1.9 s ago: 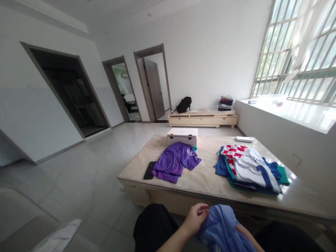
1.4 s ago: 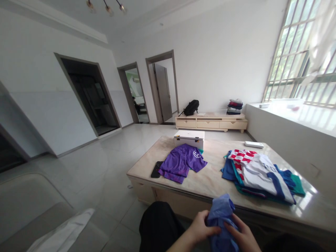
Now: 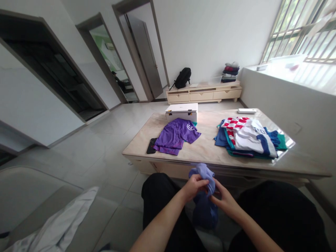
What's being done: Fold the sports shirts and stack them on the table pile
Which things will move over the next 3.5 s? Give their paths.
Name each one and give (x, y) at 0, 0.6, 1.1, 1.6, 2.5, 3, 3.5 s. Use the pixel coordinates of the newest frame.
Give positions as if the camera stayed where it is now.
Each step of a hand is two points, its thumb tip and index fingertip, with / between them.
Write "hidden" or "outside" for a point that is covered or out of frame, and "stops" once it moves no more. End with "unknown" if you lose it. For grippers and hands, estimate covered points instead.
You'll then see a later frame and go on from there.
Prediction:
lavender blue sports shirt: (205, 195) (216, 193) (218, 192) (214, 196) (218, 191) (219, 202) (221, 190)
left hand: (209, 180)/(210, 180) (206, 176)/(202, 171) (204, 171)/(204, 171) (214, 184)/(215, 184) (212, 183)/(211, 185) (217, 196)/(215, 183) (201, 192)/(206, 192)
right hand: (210, 195)/(207, 180) (226, 179)/(223, 179) (233, 173)/(232, 173) (212, 193)/(212, 181) (220, 182)/(221, 167) (217, 184)/(217, 183) (230, 174)/(231, 173)

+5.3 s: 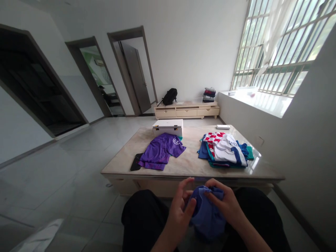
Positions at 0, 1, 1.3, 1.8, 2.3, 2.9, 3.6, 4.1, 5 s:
lavender blue sports shirt: (208, 211) (202, 202) (203, 203) (200, 196) (200, 199) (195, 98) (197, 157) (195, 160) (215, 168)
left hand: (198, 203)/(191, 180) (194, 187)/(192, 181) (188, 178)/(191, 178) (195, 188)/(194, 183) (192, 164)/(190, 166) (188, 98)/(186, 100) (184, 141)/(183, 139) (186, 182)/(191, 170) (221, 147)/(220, 149)
right hand: (205, 192)/(206, 192) (209, 175)/(210, 172) (215, 171)/(213, 168) (211, 172)/(211, 169) (203, 156)/(203, 156) (209, 82)/(208, 77) (195, 136)/(196, 132) (200, 180)/(193, 169) (240, 165)/(237, 165)

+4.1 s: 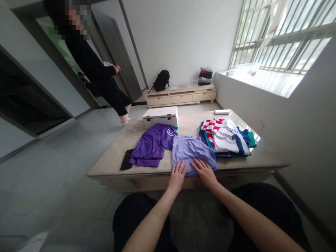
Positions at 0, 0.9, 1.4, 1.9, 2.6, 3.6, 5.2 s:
lavender blue sports shirt: (193, 153) (228, 168) (305, 97) (211, 124) (216, 125) (216, 148) (223, 135)
left hand: (184, 177)/(188, 163) (228, 142)/(226, 144) (262, 116)/(264, 118) unknown
right hand: (199, 174)/(191, 163) (250, 161)/(244, 160) (266, 95)/(254, 94) (223, 138)/(213, 132) (226, 139)/(226, 130) (225, 110)/(225, 115) (227, 163)/(225, 162)

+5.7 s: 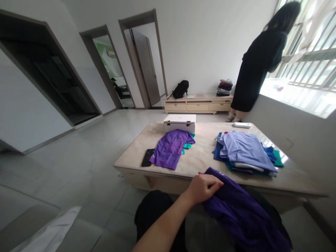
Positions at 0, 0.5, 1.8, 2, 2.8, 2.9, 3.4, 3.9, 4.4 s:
purple sports shirt with white logo: (242, 212) (231, 214) (205, 212) (207, 208) (225, 205) (227, 202) (225, 199) (231, 210) (242, 229)
left hand: (222, 184)/(226, 185) (214, 195)/(212, 184) (215, 191)/(212, 191) (215, 186)/(213, 186) (198, 176)/(198, 175) (195, 172)/(194, 172) (197, 176)/(193, 165) (193, 174)/(187, 166) (194, 182)/(191, 171)

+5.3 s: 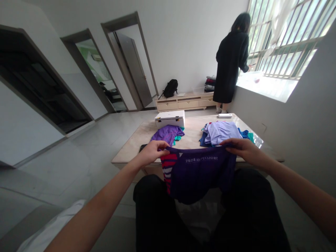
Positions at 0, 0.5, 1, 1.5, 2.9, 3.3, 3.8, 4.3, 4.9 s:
purple sports shirt with white logo: (198, 172) (208, 180) (201, 192) (196, 192) (206, 168) (201, 172) (192, 152) (193, 74) (193, 153)
left hand: (172, 153)/(170, 153) (189, 153)/(188, 163) (170, 141)/(170, 146) (189, 160)/(189, 167) (194, 166)/(194, 164) (189, 153)/(189, 155) (186, 117)/(184, 120) (183, 78)/(183, 82) (190, 165)/(193, 165)
right hand: (225, 149)/(220, 146) (223, 155)/(222, 163) (222, 170)/(220, 173) (210, 170)/(204, 176) (207, 147)/(210, 147) (210, 148)/(211, 146) (197, 113)/(201, 114) (207, 58)/(207, 58) (209, 161)/(209, 164)

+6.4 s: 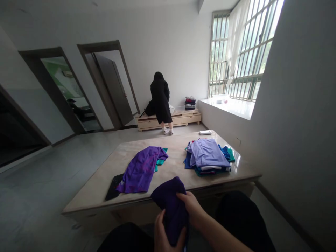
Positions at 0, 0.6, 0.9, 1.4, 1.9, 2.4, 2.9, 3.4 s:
purple sports shirt with white logo: (172, 206) (195, 205) (192, 202) (208, 120) (209, 149) (208, 154) stops
purple sports shirt with white logo: (142, 169) (142, 169) (142, 169) (142, 169) (142, 169) (142, 167) (155, 176) (163, 186)
left hand: (176, 224)/(165, 210) (180, 229)/(181, 203) (171, 207)/(181, 192) (191, 124)/(195, 118) (202, 172)/(205, 164) (143, 184)/(142, 183) (176, 182)/(178, 183) (175, 207)/(177, 200)
right hand: (175, 194)/(173, 198) (197, 197)/(189, 196) (203, 184)/(202, 184) (219, 116)/(217, 116) (221, 163)/(222, 163) (233, 184)/(232, 186) (188, 181)/(185, 186) (179, 194)/(178, 202)

